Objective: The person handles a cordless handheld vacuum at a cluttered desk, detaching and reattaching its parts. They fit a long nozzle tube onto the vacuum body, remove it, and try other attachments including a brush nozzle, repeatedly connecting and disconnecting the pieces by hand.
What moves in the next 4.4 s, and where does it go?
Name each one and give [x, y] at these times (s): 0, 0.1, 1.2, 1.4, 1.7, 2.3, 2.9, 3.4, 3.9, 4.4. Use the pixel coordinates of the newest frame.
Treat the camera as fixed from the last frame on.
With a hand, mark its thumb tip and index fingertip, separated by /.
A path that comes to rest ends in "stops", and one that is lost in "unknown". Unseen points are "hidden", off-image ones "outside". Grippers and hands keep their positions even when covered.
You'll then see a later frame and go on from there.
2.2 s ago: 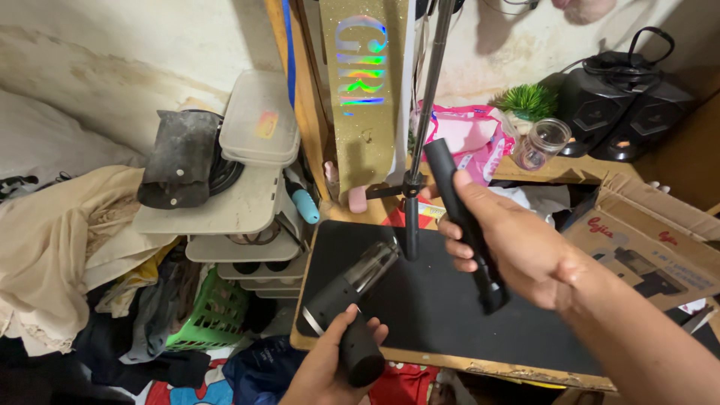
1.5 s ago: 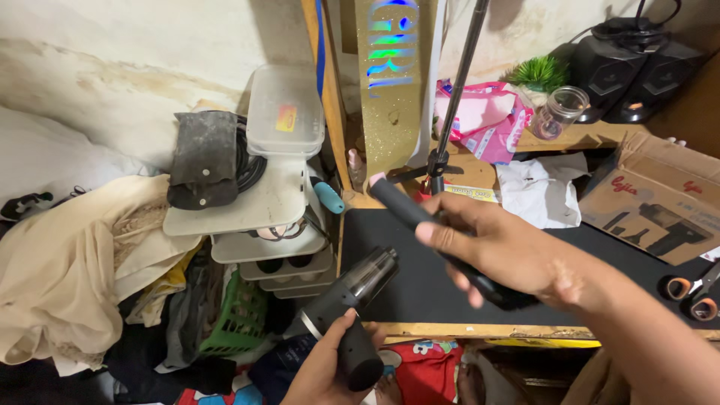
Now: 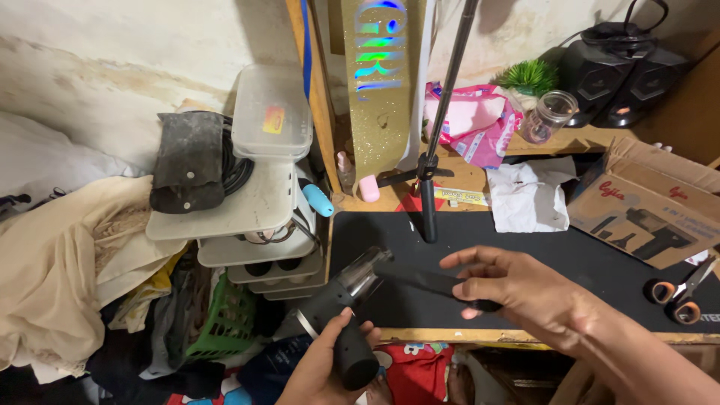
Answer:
black handheld vacuum body: [338, 300] [342, 297] [371, 284] [354, 286] [340, 272] [350, 238] [458, 207] [558, 169] [538, 162] [541, 166]
black nozzle tube with brush tip: [439, 283] [441, 280] [488, 211] [471, 214] [459, 249] [452, 323] [465, 260] [478, 197] [436, 207] [337, 226]
left hand: [347, 311]/[368, 327] [352, 310]/[373, 324] [379, 298]/[394, 309] [365, 297]/[382, 308] [340, 295]/[353, 297] [364, 276]/[338, 252] [445, 284]/[433, 213] [518, 256]/[490, 227] [429, 195]/[459, 195] [302, 219]/[324, 215]
right hand: [451, 284]/[446, 266] [462, 288]/[456, 257] [542, 173]/[512, 173] [574, 161]/[500, 171] [563, 234]/[479, 220] [432, 275]/[423, 267] [482, 231]/[417, 232] [531, 191]/[493, 181] [525, 212]/[474, 191] [546, 194]/[509, 211]

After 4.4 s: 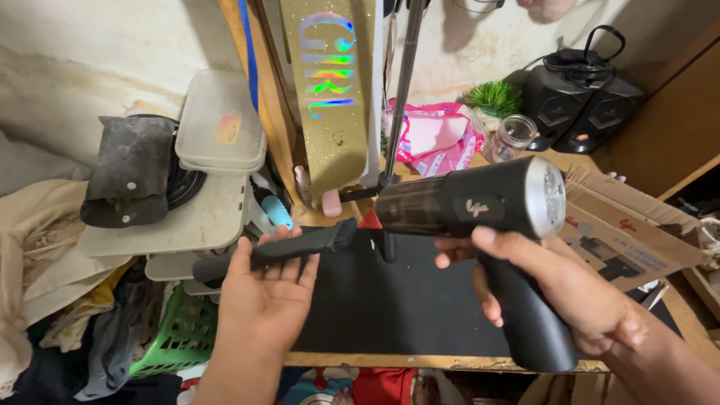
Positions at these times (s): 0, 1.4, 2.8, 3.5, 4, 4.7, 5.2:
black handheld vacuum body: [478, 202] [440, 288] [461, 263] [464, 237] [460, 273] [482, 267] [513, 215]
black nozzle tube with brush tip: [279, 250] [230, 297] [375, 194] [305, 276] [288, 272] [324, 250] [320, 266]
left hand: [240, 242]/[265, 238] [194, 286]/[219, 281] [441, 210]/[399, 202] [277, 249]/[302, 241] [254, 255]/[276, 249] [296, 243]/[305, 238] [303, 258]/[312, 254]
right hand: [479, 234]/[449, 245] [506, 290]/[406, 286] [514, 226]/[432, 284] [565, 236]/[446, 232] [543, 280]/[435, 272] [555, 274]/[460, 265] [596, 216]/[488, 213]

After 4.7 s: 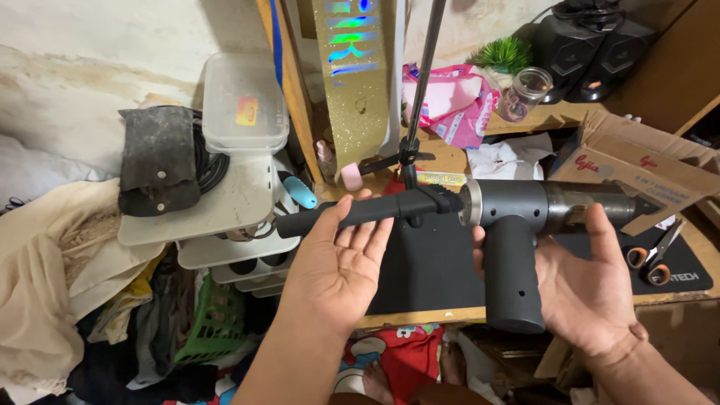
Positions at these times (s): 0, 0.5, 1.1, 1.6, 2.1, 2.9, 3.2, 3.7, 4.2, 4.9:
black handheld vacuum body: [523, 210] [555, 152] [526, 170] [456, 188] [366, 222] [355, 205] [351, 215] [331, 227] [314, 251] [332, 264]
black nozzle tube with brush tip: [369, 210] [357, 233] [393, 170] [415, 199] [330, 237] [321, 220] [390, 166] [540, 136] [540, 161] [525, 203]
left hand: [343, 205]/[347, 202] [341, 227]/[347, 224] [355, 166]/[371, 159] [390, 185]/[420, 179] [314, 205]/[346, 208] [302, 211]/[331, 207] [305, 213]/[314, 210] [299, 221]/[341, 223] [287, 246]/[336, 241] [312, 258]/[335, 279]
right hand: [600, 205]/[500, 212] [641, 140]/[529, 154] [563, 148]/[494, 192] [476, 169]/[436, 193] [451, 167]/[419, 179] [334, 280]/[372, 269] [390, 214]/[382, 217] [519, 153]/[500, 148] [523, 140]/[502, 173] [530, 184]/[517, 168]

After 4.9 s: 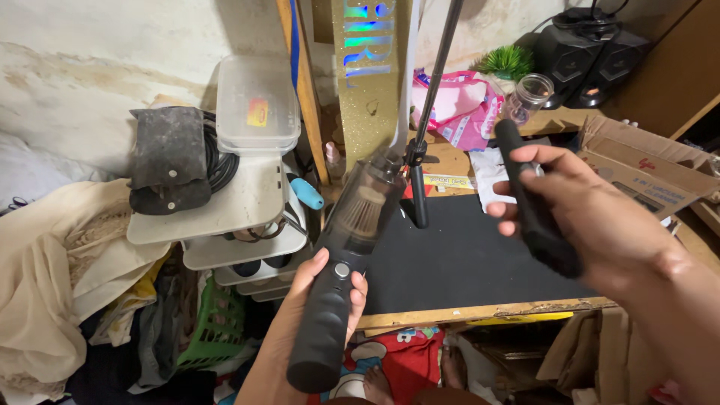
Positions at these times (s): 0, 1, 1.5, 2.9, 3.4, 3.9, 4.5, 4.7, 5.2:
black handheld vacuum body: [343, 256] [393, 201] [403, 176] [348, 235] [381, 236] [470, 278] [468, 315] [453, 324] [427, 349]
black nozzle tube with brush tip: [531, 197] [575, 122] [558, 100] [529, 136] [530, 156] [511, 146] [449, 158] [426, 165] [412, 180]
left hand: [324, 250]/[346, 271] [396, 200]/[368, 208] [418, 178]/[371, 184] [364, 249]/[305, 217] [394, 253]/[347, 229] [466, 306]/[475, 283] [409, 191]/[427, 212] [427, 169]/[425, 198] [417, 188]/[423, 206]
right hand: [537, 178]/[522, 164] [584, 86]/[566, 107] [573, 79]/[549, 93] [519, 124]/[483, 133] [517, 143]/[493, 155] [494, 152]/[483, 177] [446, 178]/[431, 206] [432, 188]/[410, 219] [411, 211]/[393, 241]

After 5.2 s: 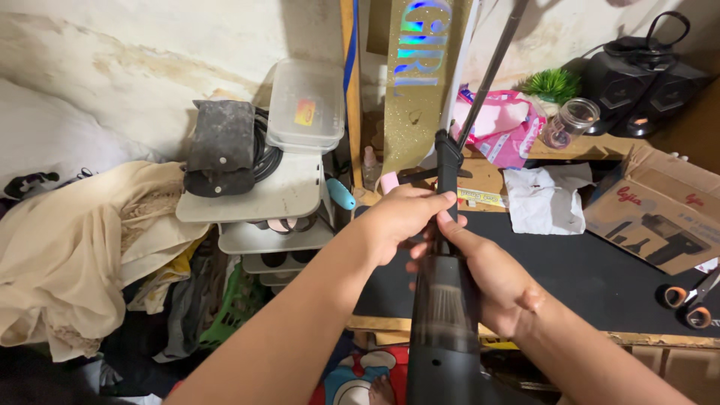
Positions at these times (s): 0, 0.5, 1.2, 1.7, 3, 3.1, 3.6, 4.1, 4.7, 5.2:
black handheld vacuum body: [444, 351] [425, 328] [426, 264] [444, 227] [495, 168] [496, 174] [520, 222] [554, 220] [585, 205] [598, 186]
black nozzle tube with brush tip: [447, 186] [390, 152] [312, 116] [312, 106] [305, 156] [300, 161] [346, 197] [362, 195] [396, 182] [415, 171]
left hand: [451, 194]/[454, 212] [394, 156]/[407, 172] [298, 60]/[312, 94] [300, 61]/[313, 88] [321, 119]/[325, 147] [322, 121]/[325, 150] [274, 156]/[292, 161] [297, 163]/[313, 173] [328, 148]/[347, 161] [353, 139]/[372, 152]
right hand: [443, 215]/[422, 242] [454, 269]/[456, 312] [482, 216]/[453, 218] [522, 238]/[478, 189] [532, 147]/[458, 179] [571, 149]/[462, 175] [606, 220]/[495, 207] [591, 231]/[522, 224] [656, 200]/[558, 200] [652, 174]/[560, 180]

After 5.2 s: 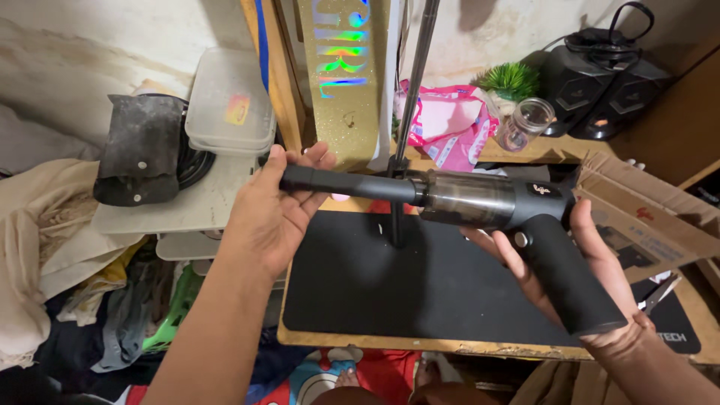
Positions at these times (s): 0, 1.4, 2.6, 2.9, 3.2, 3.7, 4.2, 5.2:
black handheld vacuum body: [531, 208] [490, 237] [478, 224] [500, 230] [521, 229] [482, 196] [402, 245] [325, 223]
black nozzle tube with brush tip: [343, 183] [289, 188] [314, 218] [316, 199] [338, 180] [363, 262] [411, 255] [524, 239]
left hand: [271, 148]/[293, 163] [243, 175]/[267, 171] [220, 215]/[285, 204] [251, 187]/[275, 178] [265, 165]/[279, 158] [320, 239]/[312, 270] [415, 208]/[414, 216] [289, 228]/[334, 244]
right hand: [592, 194]/[500, 194] [566, 231]/[471, 217] [618, 232]/[453, 218] [591, 215]/[470, 225] [574, 222]/[491, 240] [516, 214]/[491, 222] [405, 291]/[410, 188] [486, 209]/[442, 209]

